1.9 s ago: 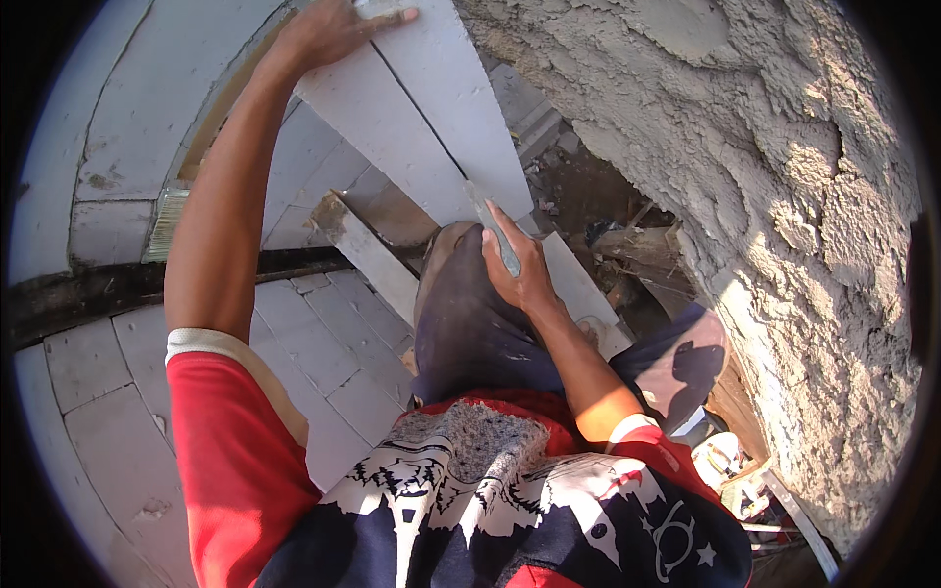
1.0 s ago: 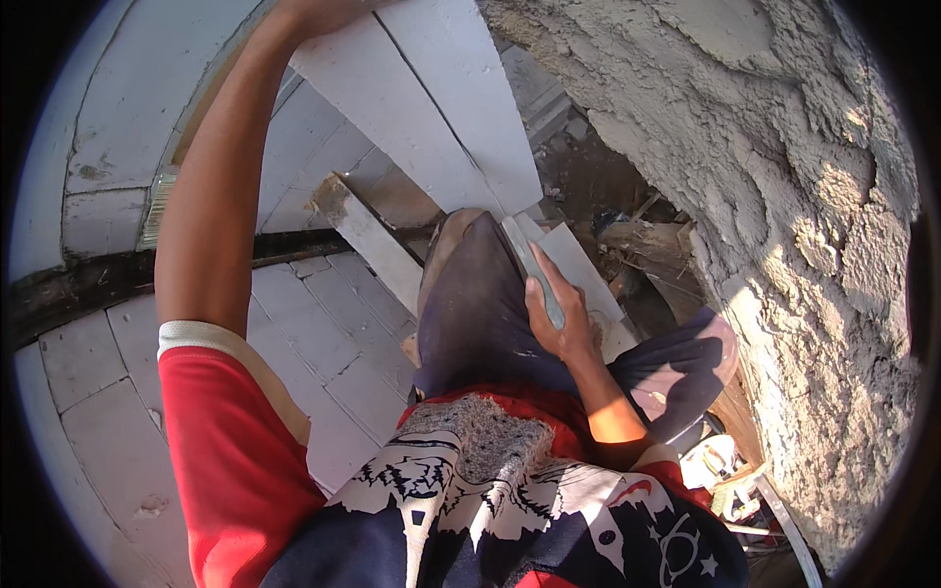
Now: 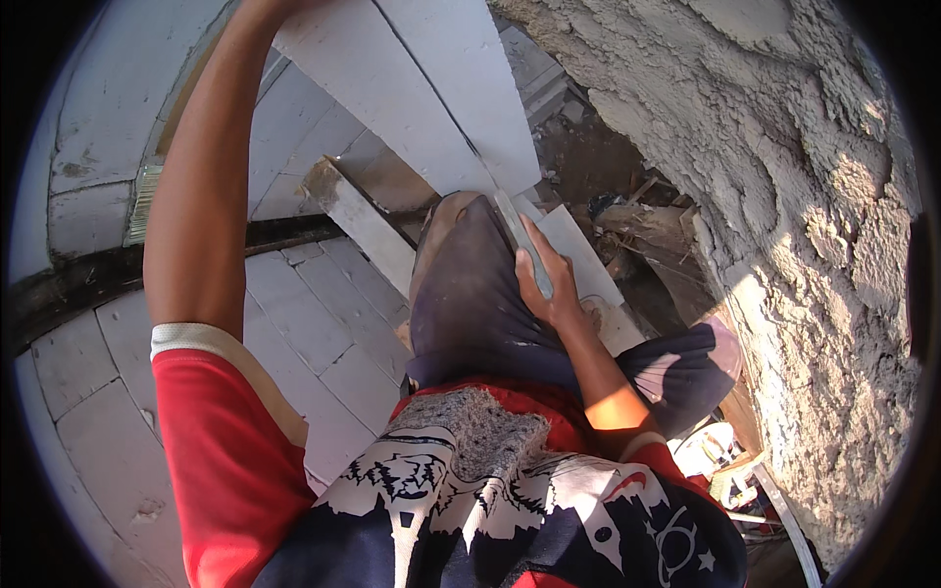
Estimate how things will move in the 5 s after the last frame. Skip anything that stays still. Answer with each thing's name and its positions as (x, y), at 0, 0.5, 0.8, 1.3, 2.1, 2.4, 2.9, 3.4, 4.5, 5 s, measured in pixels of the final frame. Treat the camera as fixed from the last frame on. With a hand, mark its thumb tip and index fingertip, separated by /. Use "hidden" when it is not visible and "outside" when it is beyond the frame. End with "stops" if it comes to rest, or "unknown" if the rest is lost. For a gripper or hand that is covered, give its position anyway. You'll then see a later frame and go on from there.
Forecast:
hand saw with grey handle: (503, 201) (490, 188) (504, 219) (498, 194) (496, 190) (516, 227) (501, 199) (507, 213) (492, 191) (504, 211)
right hand: (525, 265)/(530, 226) (515, 265)/(518, 223) (525, 289)/(532, 245) (518, 266)/(524, 227) (523, 255)/(526, 215) (537, 283)/(544, 241) (525, 257)/(532, 220) (536, 273)/(537, 227) (519, 259)/(521, 219) (538, 265)/(540, 224)

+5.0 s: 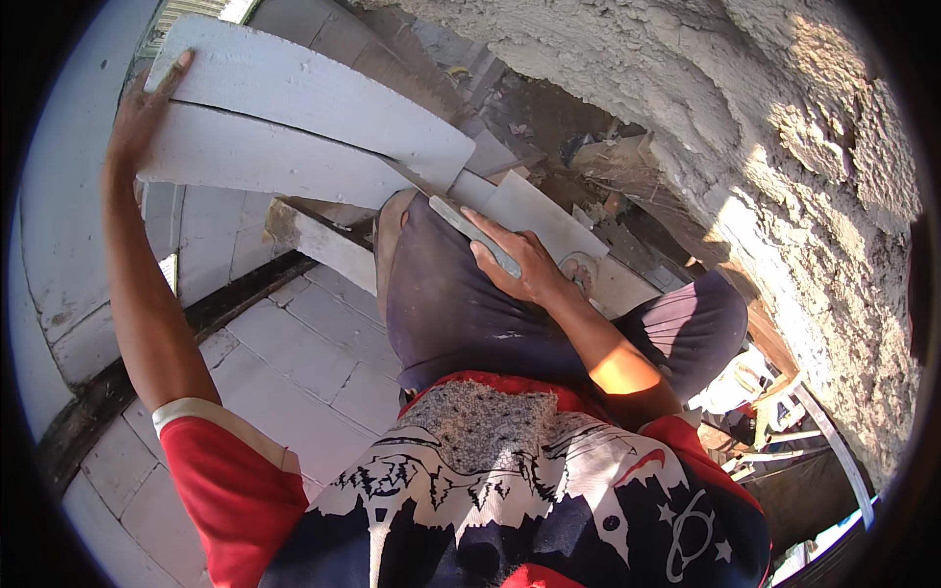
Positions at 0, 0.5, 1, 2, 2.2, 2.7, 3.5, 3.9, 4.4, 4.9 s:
hand saw with grey handle: (437, 203) (427, 195) (408, 181) (450, 218) (469, 225) (450, 190) (399, 174) (462, 229) (466, 238) (482, 254)
left hand: (186, 59)/(153, 68) (197, 47)/(173, 46) (221, 27)/(177, 29) (186, 51)/(152, 66) (191, 44)/(156, 63) (190, 45)/(152, 62) (247, 2)/(198, 7) (206, 34)/(177, 35) (197, 46)/(176, 55) (181, 50)/(154, 67)
right hand: (490, 249)/(480, 204) (460, 238)/(456, 197) (437, 220)/(429, 179) (500, 273)/(488, 227) (505, 267)/(495, 224) (495, 246)/(481, 207) (420, 207)/(424, 160) (503, 280)/(486, 240) (503, 280)/(489, 238) (524, 302)/(511, 260)

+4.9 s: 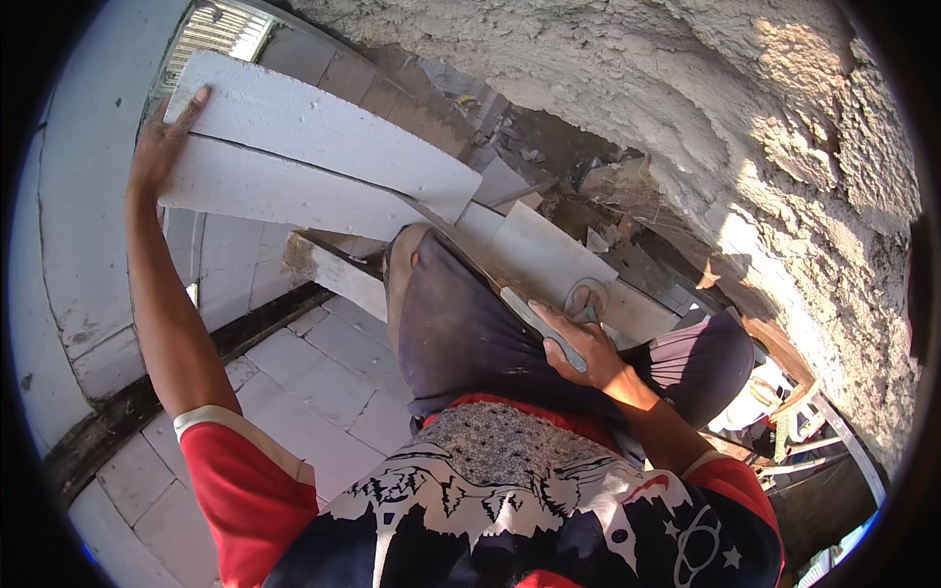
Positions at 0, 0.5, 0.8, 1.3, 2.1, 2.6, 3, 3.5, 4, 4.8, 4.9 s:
hand saw with grey handle: (497, 284) (489, 257) (490, 264) (502, 269) (523, 250) (454, 243) (453, 250) (456, 249) (475, 291) (485, 280) (481, 280)
left hand: (211, 86)/(185, 97) (214, 86)/(180, 96) (210, 91)/(174, 101) (198, 113)/(165, 121) (230, 69)/(206, 78) (234, 81)/(204, 80) (235, 76)/(204, 74) (239, 82)/(203, 68) (251, 63)/(211, 48) (236, 77)/(210, 75) (236, 74)/(210, 71)
right hand: (536, 329)/(524, 290) (525, 296)/(513, 259) (539, 312)/(525, 273) (545, 321)/(531, 277) (561, 298)/(553, 254) (490, 287)/(480, 246) (497, 300)/(490, 253) (491, 294)/(483, 251) (511, 360)/(512, 305) (522, 341)/(520, 293) (519, 339)/(517, 291)

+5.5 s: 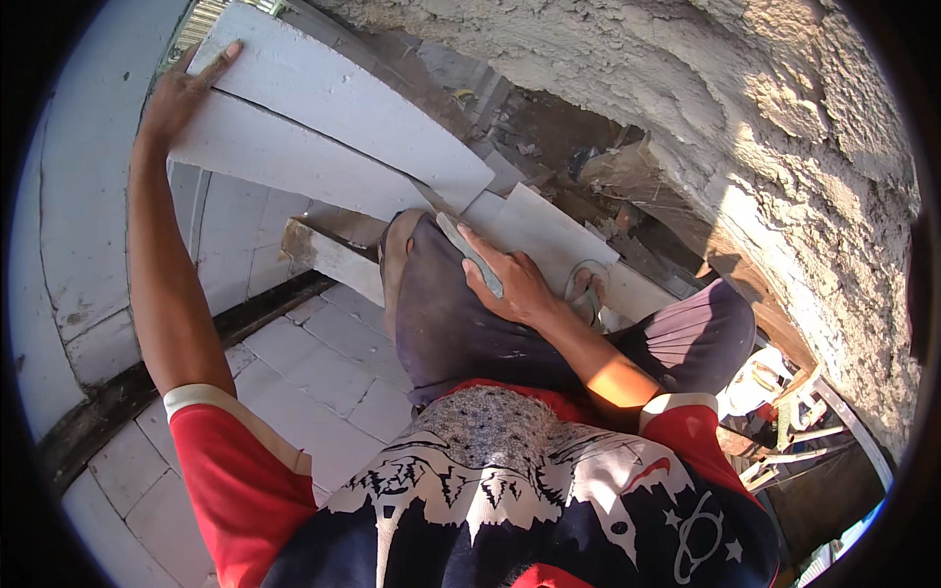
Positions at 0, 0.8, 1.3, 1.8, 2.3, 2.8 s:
hand saw with grey handle: (444, 222) (456, 213) (479, 245) (501, 263) (494, 255) (474, 216)
left hand: (227, 51)/(194, 51) (223, 54)/(182, 63) (204, 72)/(166, 74) (201, 71)/(160, 85) (209, 65)/(164, 83) (225, 61)/(187, 62)
right hand: (482, 281)/(477, 237) (497, 267)/(491, 225) (515, 291)/(505, 246) (540, 308)/(530, 264) (533, 298)/(524, 254) (485, 241)/(481, 202)

